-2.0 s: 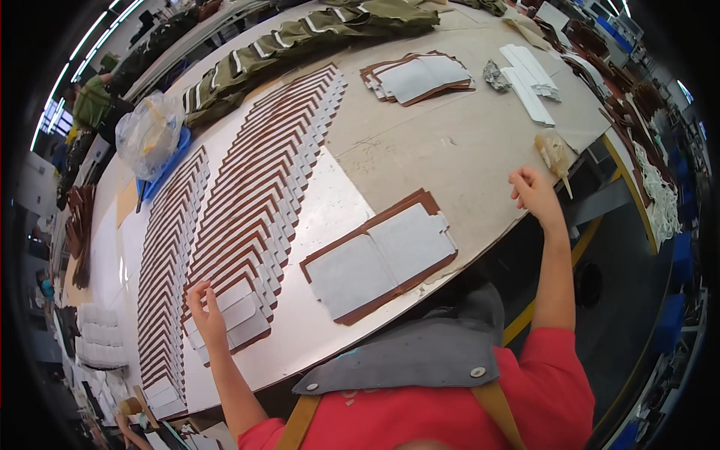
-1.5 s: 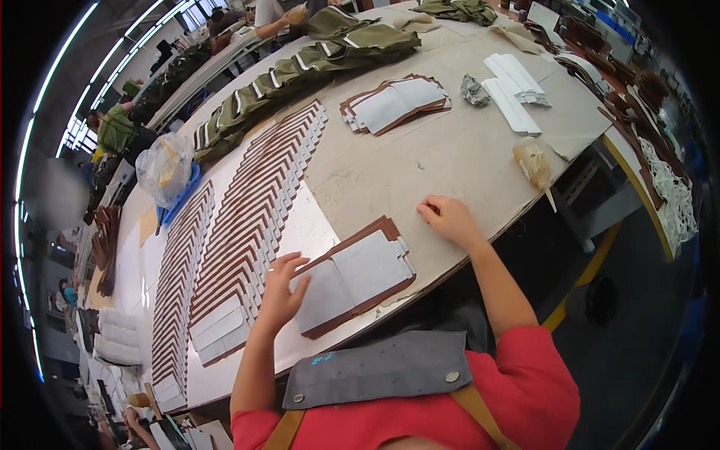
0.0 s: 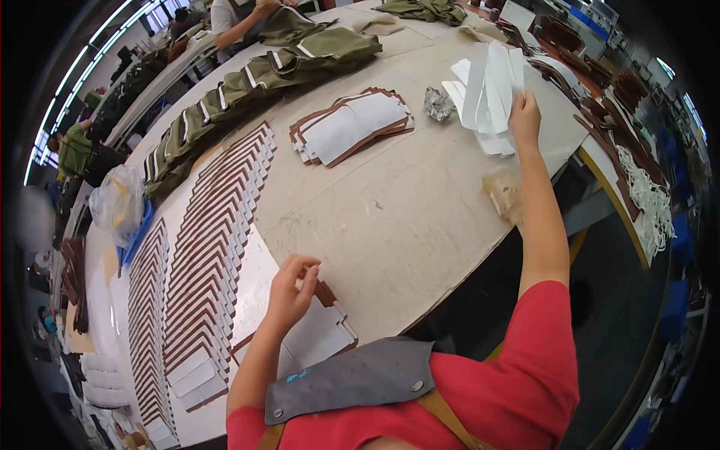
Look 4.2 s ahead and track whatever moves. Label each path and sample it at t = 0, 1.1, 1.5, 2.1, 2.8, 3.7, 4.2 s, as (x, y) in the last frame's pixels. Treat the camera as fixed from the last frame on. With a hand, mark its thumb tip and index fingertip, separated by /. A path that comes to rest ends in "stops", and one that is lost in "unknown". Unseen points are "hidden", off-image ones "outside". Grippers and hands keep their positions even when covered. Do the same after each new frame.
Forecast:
bunch of white slotted strips: (491, 96) (354, 192) (257, 187) (329, 222) (358, 252) (324, 265) (330, 272)
left hand: (316, 270)/(315, 264) (349, 216)/(345, 203) (272, 223)/(278, 201) (326, 241)/(331, 228) (356, 266)/(361, 257) (303, 282)/(314, 268) (326, 286)/(335, 274)
right hand: (516, 95)/(517, 98) (419, 107)/(423, 105) (484, 86)/(490, 74) (390, 247)/(376, 234) (382, 250)/(373, 243) (384, 256)/(381, 246) (361, 293)/(349, 279)

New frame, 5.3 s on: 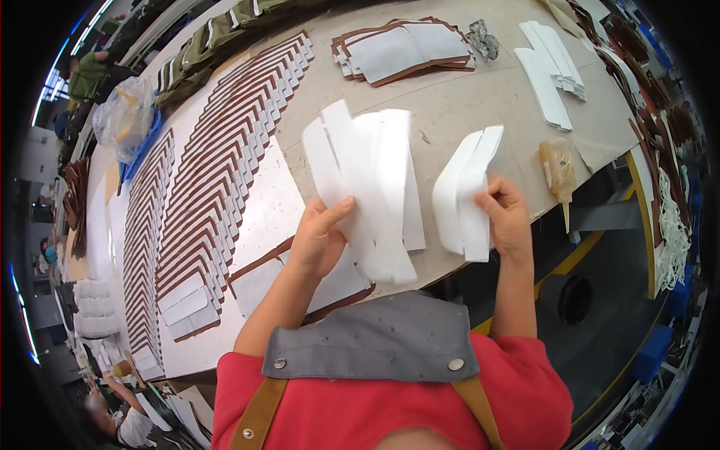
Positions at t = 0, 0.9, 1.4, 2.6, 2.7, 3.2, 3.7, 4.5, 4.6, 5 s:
bunch of white slotted strips: (362, 189) (363, 181) (248, 178) (274, 171) (276, 170) (318, 169) (397, 164) (371, 168) (397, 173) (516, 77)
white slotted strip: hidden hidden (452, 170) (448, 167) (446, 167) (487, 160) stops
left hand: (353, 201)/(360, 184) (345, 221)/(344, 207) (240, 197)/(238, 175) (277, 205)/(276, 183) (280, 205)/(279, 183) (316, 207)/(312, 181) (381, 199)/(377, 176) (361, 200)/(360, 175) (386, 199)/(379, 172) (392, 193)/(390, 162)
right hand: (473, 194)/(483, 201) (414, 209)/(412, 205) (466, 172)/(470, 150) (434, 193)/(434, 164) (434, 195)/(433, 166) (436, 194)/(431, 163) (452, 190)/(436, 181) (485, 181)/(488, 162) (454, 198)/(442, 180) (527, 91)/(529, 75)

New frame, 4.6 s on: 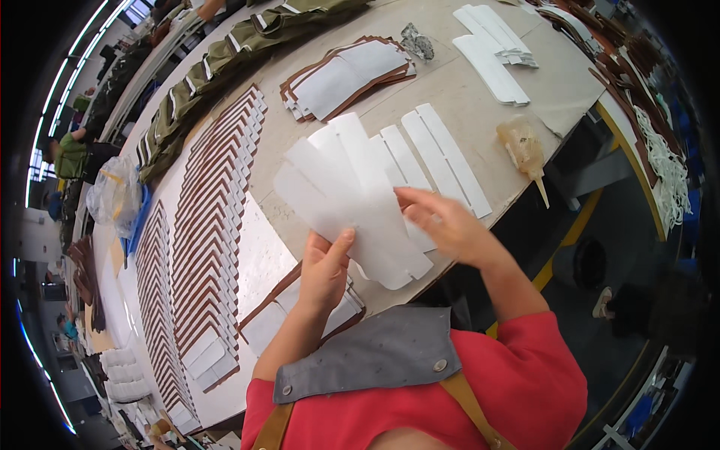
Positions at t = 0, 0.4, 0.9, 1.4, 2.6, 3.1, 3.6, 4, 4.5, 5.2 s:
bunch of white slotted strips: (352, 202) (445, 73) (477, 79) stops
amber glue squeeze bottle: (522, 147) (520, 147) (518, 146) (439, 108) (357, 140) (388, 200) (352, 116) (351, 115) (388, 196) (385, 162)
left hand: (349, 229)/(341, 205) (353, 222)/(348, 193) (328, 243)/(326, 226) (352, 248)/(348, 230) stops
right hand: (409, 212)/(399, 196) (460, 81)/(461, 64) (505, 134)/(528, 136) (476, 99)/(449, 98) (365, 131)/(381, 119) (399, 198)/(407, 178) (369, 103)/(373, 101) (365, 103)/(372, 101) (403, 197)/(408, 170) (413, 180)/(426, 119)

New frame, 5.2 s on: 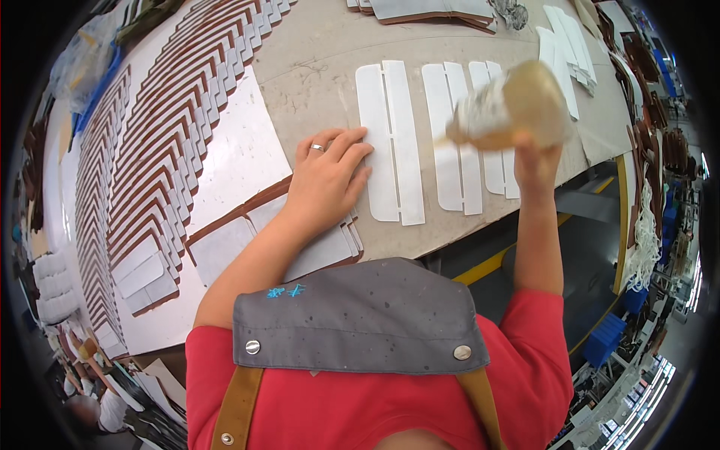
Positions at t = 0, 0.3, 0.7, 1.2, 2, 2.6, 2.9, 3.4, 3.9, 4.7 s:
amber glue squeeze bottle: (512, 109) (468, 37) (474, 37) (482, 87) (538, 64) (509, 58) (515, 106) (546, 114) (518, 52) (527, 197)
right hand: (501, 138)/(529, 86) (452, 47)/(483, 30) (467, 36)/(489, 28) (484, 83)/(489, 77) (550, 66)/(529, 58) (510, 51)/(512, 51) (518, 103)/(518, 95) (557, 117)/(541, 106) (518, 47)/(513, 46) (498, 237)/(537, 164)

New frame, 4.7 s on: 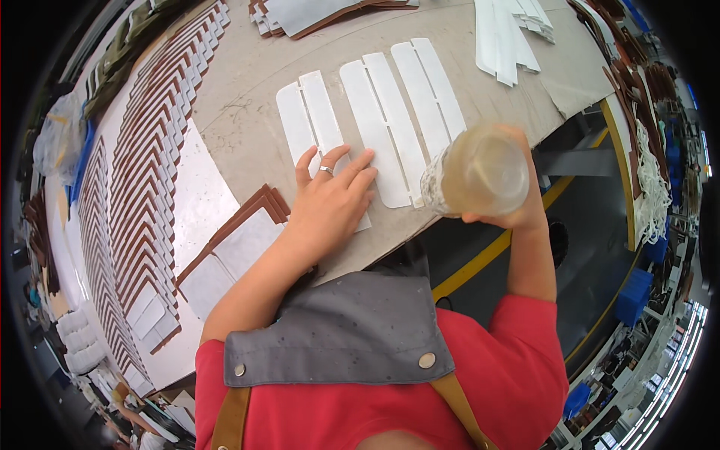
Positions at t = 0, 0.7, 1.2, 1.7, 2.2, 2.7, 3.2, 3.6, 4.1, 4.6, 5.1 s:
amber glue squeeze bottle: (476, 174) (429, 13) (450, 19) (480, 89) (516, 72) (471, 8) (491, 49) (508, 107) (487, 16) (491, 35) (525, 123)
left hand: (362, 194)/(370, 173) (367, 196)/(373, 175) (369, 198)/(375, 176) (362, 196)/(371, 174) (363, 197)/(369, 175) (420, 170)/(424, 146) (420, 166)/(421, 145) (418, 163)/(421, 143) stops
right hand: (453, 226)/(478, 133) (416, 23)/(443, 4) (446, 18)/(458, 13) (477, 88)/(482, 74) (534, 73)/(508, 60) (469, 4)/(467, 8) (491, 43)/(493, 40) (513, 104)/(507, 91) (486, 15)/(483, 14) (492, 30)/(495, 27) (524, 139)/(534, 97)

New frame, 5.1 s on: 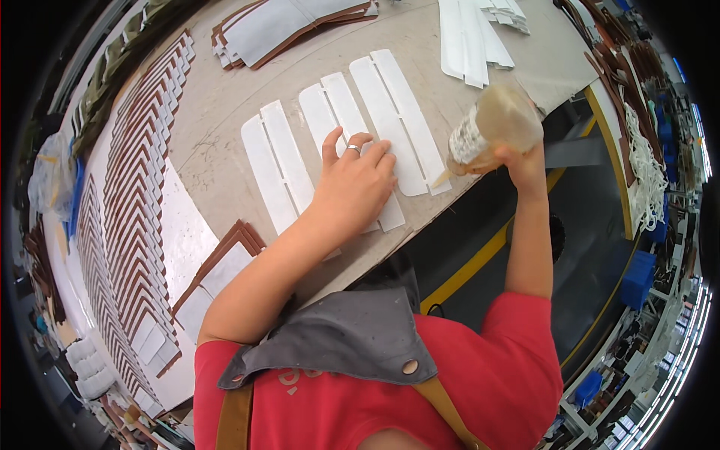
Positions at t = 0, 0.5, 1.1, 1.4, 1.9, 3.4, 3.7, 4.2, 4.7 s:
white slotted strip: (283, 177) (283, 177) (283, 177) (283, 177) (283, 177) (282, 177) (182, 242) (209, 291) (227, 294)
amber glue squeeze bottle: (493, 129) (529, 157) (446, 20) (457, 26) (494, 85) (492, 117) stops
left hand: (384, 180)/(386, 159) (388, 179)/(384, 160) (390, 182)/(388, 163) (390, 182)/(388, 163) (388, 179)/(386, 159) (283, 239)/(281, 233) (169, 297)/(158, 280) (194, 333)/(180, 336) (214, 337)/(201, 322)
right hand: (492, 148)/(503, 98) (519, 192)/(548, 128) (433, 25)/(461, 14) (447, 27)/(471, 18) (491, 83)/(504, 73) (395, 140)/(397, 104) (284, 173)/(296, 135) (271, 254)/(267, 205) (288, 270)/(268, 255)

